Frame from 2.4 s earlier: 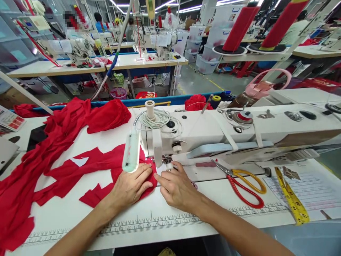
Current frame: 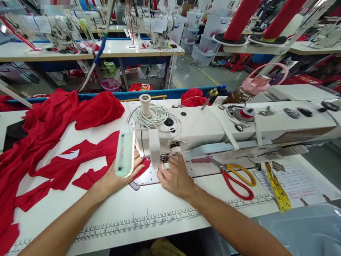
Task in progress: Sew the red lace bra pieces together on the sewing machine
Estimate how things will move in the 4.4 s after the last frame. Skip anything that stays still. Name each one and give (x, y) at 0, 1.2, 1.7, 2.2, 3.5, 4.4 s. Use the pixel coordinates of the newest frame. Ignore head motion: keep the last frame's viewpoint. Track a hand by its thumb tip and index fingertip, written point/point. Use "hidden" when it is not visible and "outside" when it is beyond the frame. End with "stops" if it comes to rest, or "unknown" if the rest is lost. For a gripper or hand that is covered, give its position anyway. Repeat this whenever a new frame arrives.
red lace bra: (136, 166) hidden hidden (135, 206) (141, 194) (145, 202)

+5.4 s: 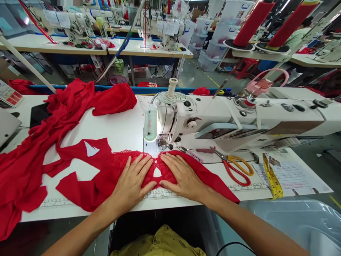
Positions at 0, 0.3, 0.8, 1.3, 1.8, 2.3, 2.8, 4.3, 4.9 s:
left hand: (154, 180)/(154, 160) (154, 179)/(153, 158) (153, 179)/(153, 156) (153, 177)/(158, 164) (152, 167)/(156, 162) (149, 169)/(156, 163) (151, 171)/(156, 160) (152, 154)/(152, 160) (151, 153)/(151, 151)
right hand: (161, 181)/(160, 156) (161, 182)/(160, 155) (161, 182)/(160, 156) (161, 179)/(160, 154) (160, 168)/(157, 162) (161, 169)/(159, 157) (160, 169)/(158, 158) (161, 156)/(157, 155) (162, 155)/(158, 151)

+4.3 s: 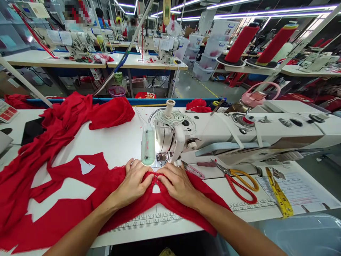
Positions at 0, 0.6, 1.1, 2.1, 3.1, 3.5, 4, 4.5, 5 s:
left hand: (151, 172)/(151, 178) (149, 171)/(150, 168) (152, 187)/(153, 173) (152, 193)/(152, 171) (152, 192)/(155, 183) (152, 192)/(153, 179) (152, 192)/(152, 182) (152, 192)/(153, 184) (153, 192)/(153, 180)
right hand: (160, 174)/(156, 172) (162, 173)/(158, 169) (157, 191)/(158, 168) (161, 202)/(160, 165) (160, 201)/(158, 166) (160, 201)/(159, 182) (160, 199)/(155, 185) (161, 194)/(158, 175) (160, 195)/(159, 172)

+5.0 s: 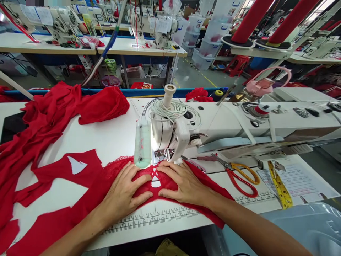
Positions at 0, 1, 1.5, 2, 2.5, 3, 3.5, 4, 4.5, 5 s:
red lace bra: (155, 181) (154, 181) (154, 181) (153, 182) (151, 186) (152, 182) (152, 180) (152, 184) stops
left hand: (151, 191)/(151, 178) (150, 190)/(153, 178) (150, 190)/(153, 178) (149, 191)/(152, 179) (146, 190)/(151, 178) (148, 188)/(154, 177) (148, 186)/(154, 176) (150, 189)/(152, 173) (132, 226)/(138, 210) (170, 218)/(162, 185)
right hand: (158, 194)/(157, 169) (158, 194)/(156, 167) (159, 191)/(154, 168) (159, 187)/(157, 164) (168, 183)/(159, 172) (159, 186)/(155, 168) (157, 187)/(157, 166) (157, 193)/(156, 170) (200, 210)/(192, 203) (161, 173)/(159, 179)

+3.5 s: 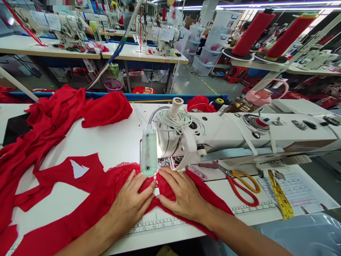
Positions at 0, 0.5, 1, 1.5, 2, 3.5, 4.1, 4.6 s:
red lace bra: (155, 187) (154, 191) (153, 194) (153, 192) (153, 190) (152, 193) (152, 196) (153, 189)
left hand: (150, 193)/(156, 182) (151, 196)/(154, 180) (134, 234)/(140, 218) (172, 227)/(164, 192) (169, 221)/(164, 192) (170, 223)/(163, 194) (164, 215)/(160, 191) (149, 193)/(149, 182)
right hand: (159, 194)/(159, 172) (159, 200)/(159, 176) (203, 220)/(195, 212) (163, 180)/(161, 186) (160, 175)/(161, 179) (155, 172)/(158, 174) (160, 174)/(159, 177) (157, 196)/(159, 178)

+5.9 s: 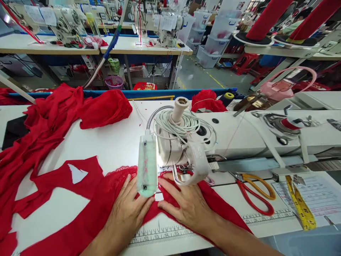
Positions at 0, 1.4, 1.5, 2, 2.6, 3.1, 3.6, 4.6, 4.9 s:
red-handled awl: (214, 171) (214, 171) (214, 171) (214, 171) (214, 171) (214, 167) (166, 193) stops
left hand: (149, 197)/(155, 187) (149, 199)/(154, 185) (149, 199)/(154, 185) (149, 198)/(154, 184) (153, 199)/(159, 190) (153, 203)/(159, 190) (152, 202)/(158, 191) stops
right hand: (160, 202)/(159, 181) (162, 205)/(157, 192) (162, 205)/(157, 192) (162, 203)/(158, 191) (170, 204)/(163, 192) (223, 172)/(207, 163) (174, 205)/(164, 188) (174, 205)/(165, 187) (171, 206)/(164, 190)

